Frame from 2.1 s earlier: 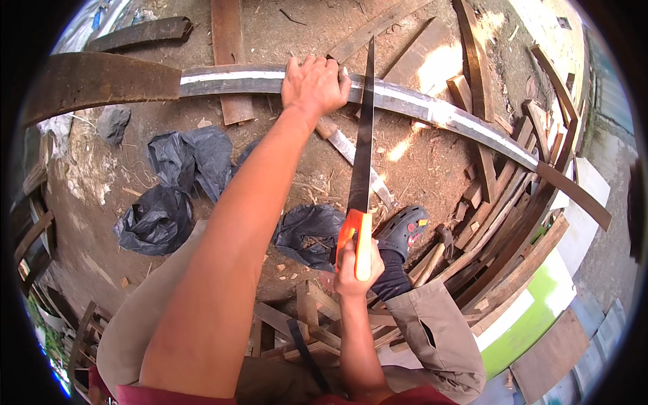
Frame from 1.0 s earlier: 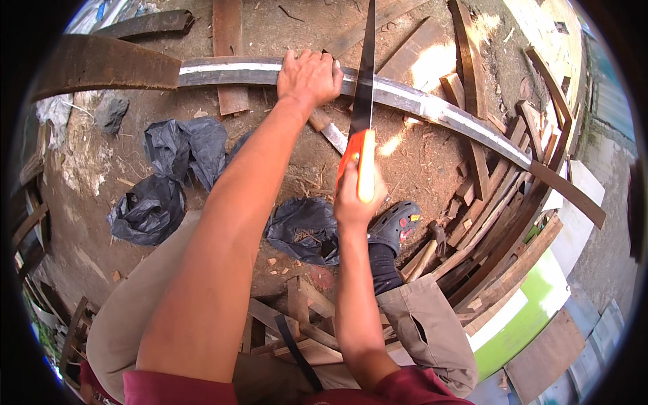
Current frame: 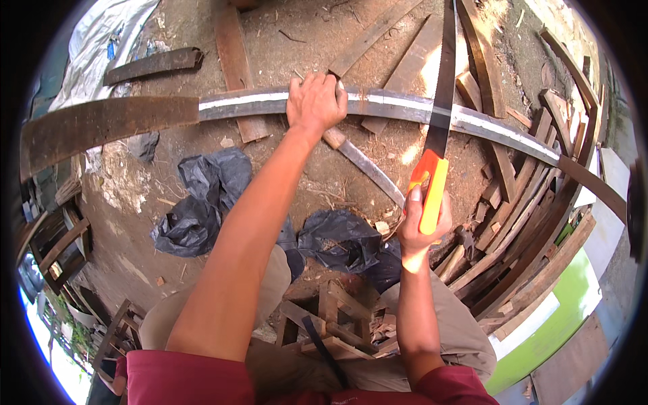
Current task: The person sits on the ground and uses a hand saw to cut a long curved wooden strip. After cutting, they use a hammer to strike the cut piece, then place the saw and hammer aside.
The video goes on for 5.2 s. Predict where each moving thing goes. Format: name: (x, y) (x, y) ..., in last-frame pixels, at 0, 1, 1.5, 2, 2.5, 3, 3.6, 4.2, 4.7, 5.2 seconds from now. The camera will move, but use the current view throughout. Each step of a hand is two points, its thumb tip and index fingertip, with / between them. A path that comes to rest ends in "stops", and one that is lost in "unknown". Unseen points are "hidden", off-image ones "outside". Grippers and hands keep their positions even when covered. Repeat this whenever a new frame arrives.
hand saw with orange handle: (438, 132) (494, 120) (553, 234) (512, 224) (435, 106) (440, 111) (440, 111) (440, 111) (440, 111) (436, 107)
long curved wooden strip with white stripe and end posts: (390, 103) (422, 115) (420, 107) (432, 106) (453, 112) (462, 104) (467, 117) (467, 117) (467, 117) (448, 111)
small wooden stool with plank seat: (329, 322) (329, 322) (329, 322) (329, 322) (329, 322) (329, 322) (326, 330) (349, 355) outside hidden
left hand: (340, 90)/(330, 88) (337, 79)/(326, 85) (339, 77)/(329, 84) (350, 74)/(335, 77) (362, 98)/(349, 76) (388, 88)/(390, 63) outside/(408, 402) (313, 393)/(328, 386) (475, 69)/(468, 70) (356, 134)/(349, 78)
right hand: (413, 189)/(417, 193) (494, 179)/(492, 175) (544, 275)/(542, 265) (488, 277)/(508, 275) (398, 153)/(413, 147) (483, 282)/(506, 266) (313, 362)/(297, 360) (360, 363)/(349, 369) (465, 339)/(486, 323) (389, 157)/(405, 150)

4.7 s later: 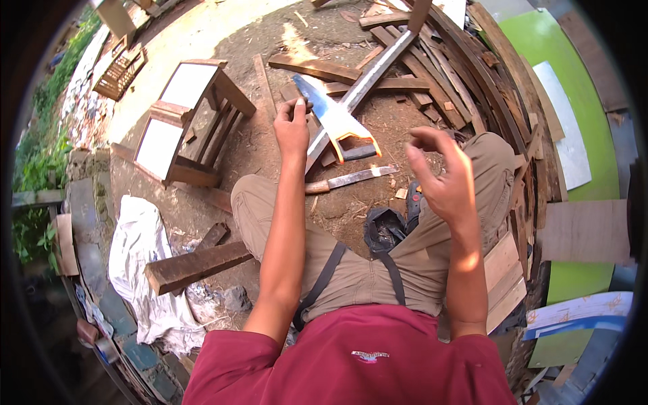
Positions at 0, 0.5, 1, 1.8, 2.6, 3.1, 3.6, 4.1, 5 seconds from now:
hand saw with orange handle: (336, 119) (339, 119) (347, 126) (360, 168) (358, 162) (362, 170) (353, 161) (355, 172) (347, 159)
long curved wooden strip with white stripe and end posts: (347, 104) (353, 109) (340, 128) (338, 129) (336, 127) (338, 129) (336, 130) (333, 135) (341, 128)
left hand: (301, 100)/(305, 101) (332, 176)/(298, 160) (312, 182)/(296, 167) (309, 176)/(299, 164) (308, 175)/(298, 164) (310, 175)/(299, 163) (308, 175)/(298, 163) (307, 180)/(296, 167) (313, 176)/(301, 164)
right hand: (412, 150)/(417, 135) (356, 164)/(356, 152) (362, 147)/(368, 158) (392, 193)/(394, 194) (387, 181)/(397, 188) (393, 193)/(397, 195) (382, 181)/(389, 186) (385, 200)/(386, 200) (379, 181)/(383, 187)

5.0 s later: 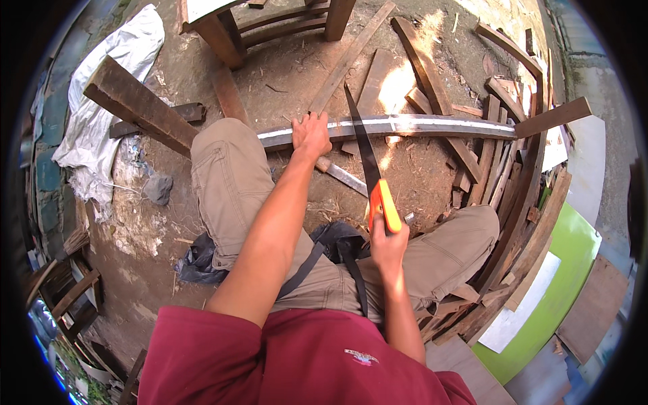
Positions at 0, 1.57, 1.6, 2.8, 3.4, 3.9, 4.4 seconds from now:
hand saw with orange handle: (371, 170) (367, 189) (374, 202) (379, 165) (367, 182) (368, 167) (398, 152)
right hand: (376, 216)/(374, 223) (378, 235)/(377, 242) (380, 250)/(380, 254) (387, 200)/(384, 212) (377, 215)/(373, 227) (376, 198)/(373, 208) (394, 185)/(389, 192)

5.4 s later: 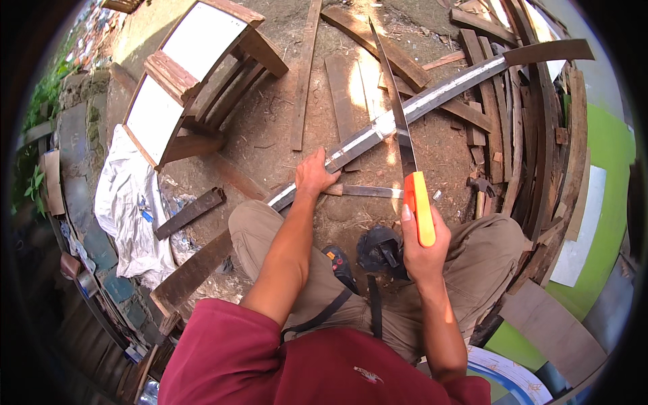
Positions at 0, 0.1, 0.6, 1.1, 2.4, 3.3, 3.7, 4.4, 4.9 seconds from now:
hand saw with orange handle: (407, 154) (411, 149) (402, 152) (402, 168) (400, 174) (406, 188) (410, 192) (402, 193) (402, 194)
long curved wooden strip with white stripe and end posts: (375, 133) (373, 134) (370, 139) (368, 133) (367, 147) (369, 135) stops
left hand: (339, 173)/(323, 157) (337, 175)/(321, 159) (343, 172)/(328, 154) (350, 168)/(325, 154) (364, 169)/(330, 157) (358, 154)/(326, 154) (362, 158)/(329, 150) (362, 161)/(333, 156) (327, 143)/(325, 153)
right hand: (402, 209)/(407, 219) (420, 201)/(428, 210) (421, 196)/(421, 193) (416, 217)/(414, 200) (416, 208)/(416, 208) (426, 227)/(425, 227) (429, 233)/(428, 236) (416, 231)/(418, 233) (417, 235)/(419, 237)

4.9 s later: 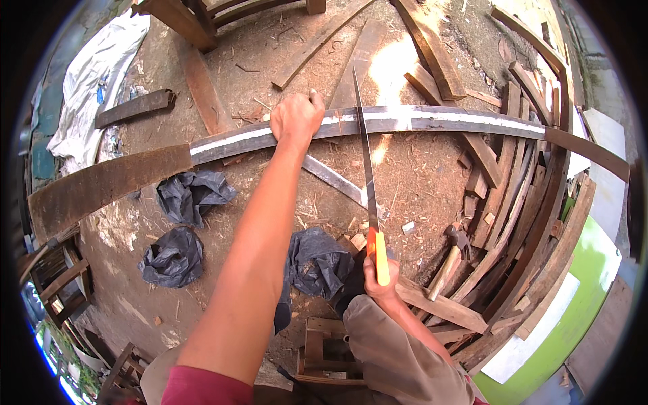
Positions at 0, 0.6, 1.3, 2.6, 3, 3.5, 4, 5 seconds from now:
hand saw with orange handle: (371, 200) (375, 201) (374, 113) (381, 201) (379, 199) (374, 202) (377, 193) (379, 193)
right hand: (367, 260)/(367, 263) (375, 262)/(372, 261) (371, 171)/(371, 181) (380, 265)/(375, 259) (375, 261)/(372, 257) (370, 267)/(368, 265) (373, 258)/(371, 256) (371, 254)/(370, 256)

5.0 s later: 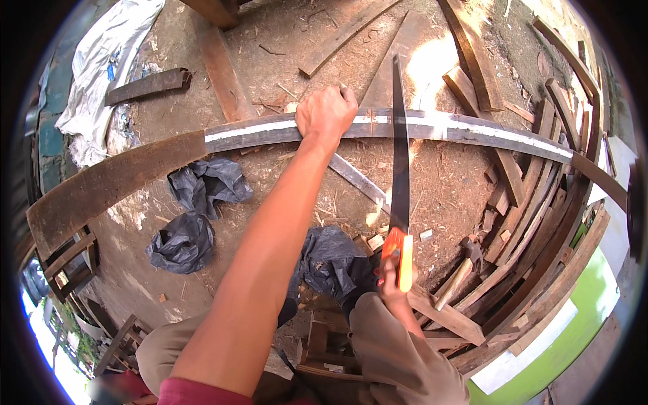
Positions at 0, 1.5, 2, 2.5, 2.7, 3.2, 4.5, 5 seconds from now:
hand saw with orange handle: (401, 197) (397, 182) (397, 168) (394, 152) (399, 211) (395, 219) (397, 177) (399, 216)
right hand: (386, 259)/(384, 261) (384, 247)/(384, 248) (387, 232)/(386, 238) (385, 220)/(384, 222) (390, 279)/(387, 274) (385, 283)/(384, 284) (393, 246)/(391, 251) (388, 282)/(387, 281)

